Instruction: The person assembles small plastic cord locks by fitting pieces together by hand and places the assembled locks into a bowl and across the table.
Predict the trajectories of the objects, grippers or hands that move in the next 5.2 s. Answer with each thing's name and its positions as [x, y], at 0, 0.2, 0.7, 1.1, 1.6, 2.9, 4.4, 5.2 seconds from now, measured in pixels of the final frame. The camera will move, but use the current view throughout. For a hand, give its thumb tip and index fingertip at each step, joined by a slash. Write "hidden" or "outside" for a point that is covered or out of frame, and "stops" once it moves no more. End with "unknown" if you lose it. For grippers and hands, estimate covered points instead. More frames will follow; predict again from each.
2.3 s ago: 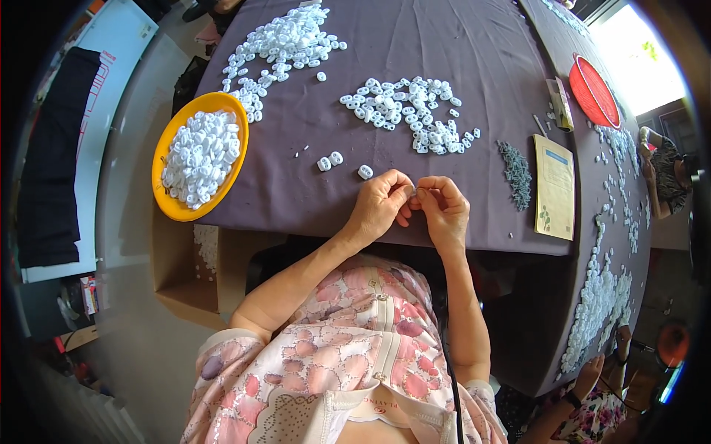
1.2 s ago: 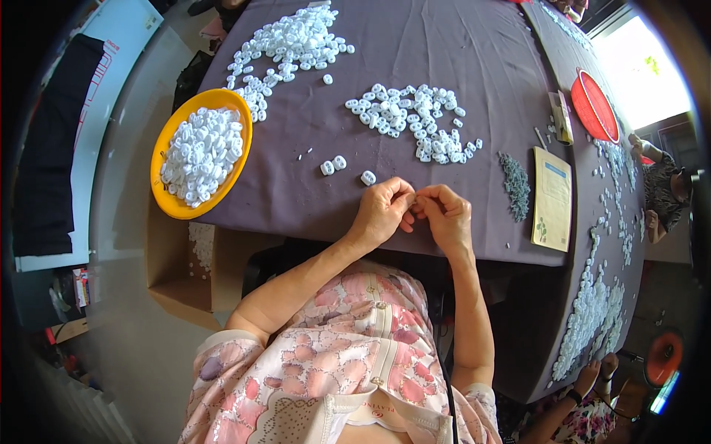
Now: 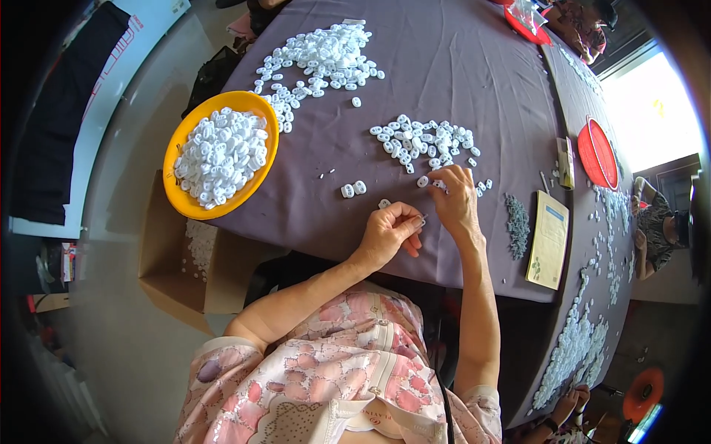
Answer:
white oval cord lock shell: [422, 181] [422, 181] [436, 187] [435, 214] [430, 216] [427, 216] [424, 227] [420, 226]
right hand: [434, 186]/[431, 177] [433, 184]/[428, 173] [438, 193]/[437, 185] [437, 217]/[437, 207] [433, 218]/[432, 209] [425, 228]/[429, 211] [424, 231]/[425, 216] [420, 231]/[424, 219]

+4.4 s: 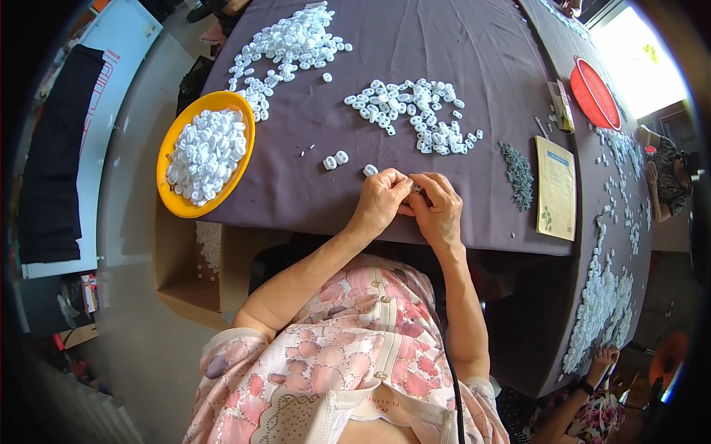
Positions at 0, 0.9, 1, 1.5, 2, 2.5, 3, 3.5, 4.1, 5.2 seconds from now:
white oval cord lock shell: [416, 186] [410, 187] [404, 189] [388, 180] [371, 171] [354, 163] stops
small white cord lock plunger: hidden hidden hidden hidden hidden hidden hidden hidden [393, 123] [414, 181]
tiny metal spring: hidden hidden hidden hidden hidden [471, 184] [464, 184] hidden hidden [418, 185]
left hand: [409, 177]/[412, 188] [403, 181]/[407, 189] [402, 181]/[405, 188] [370, 170]/[364, 180] [373, 163]/[356, 165] [462, 182]/[463, 177] [462, 181]/[460, 187] [457, 173]/[456, 183] [393, 132]/[393, 128] [412, 177]/[415, 176]
right hand: [417, 191]/[415, 175] [413, 192]/[413, 178] [416, 200]/[419, 181] [502, 146]/[503, 145] [497, 153]/[498, 154] [474, 185]/[475, 178] [469, 185]/[473, 176] [471, 185]/[472, 174] [452, 178]/[454, 178] [424, 186]/[424, 185]

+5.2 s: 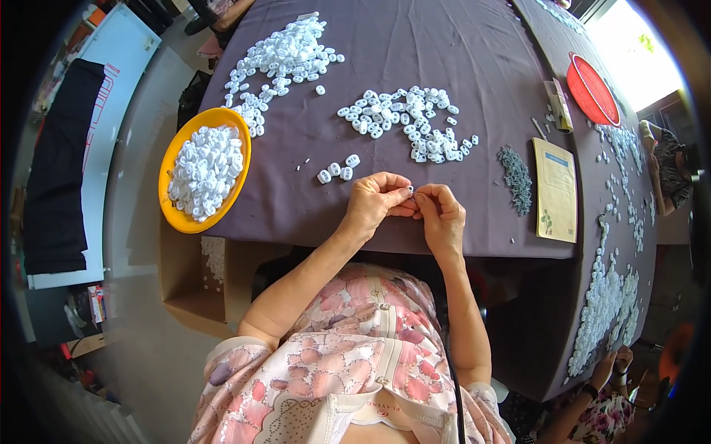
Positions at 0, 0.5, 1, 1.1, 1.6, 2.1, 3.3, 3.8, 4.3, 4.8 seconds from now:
white oval cord lock shell: hidden hidden hidden hidden hidden hidden [384, 133] [406, 178] [413, 175] [410, 174]
tiny metal spring: [413, 194] [414, 194] [413, 193] [413, 192] [416, 199] [412, 193] [402, 184] [403, 186] hidden hidden
left hand: [407, 187]/[411, 185] [409, 186]/[410, 185] [409, 187]/[410, 186] [408, 187]/[410, 186] [413, 193]/[415, 192] [407, 188]/[409, 187] [393, 181]/[395, 177] [397, 180]/[399, 178] stops
right hand: [419, 194]/[420, 194] [421, 195]/[420, 194] [417, 195]/[421, 194] [418, 195]/[421, 194] [421, 200]/[423, 200] [418, 192]/[418, 192] [388, 138]/[387, 133] [412, 177]/[409, 171] stops

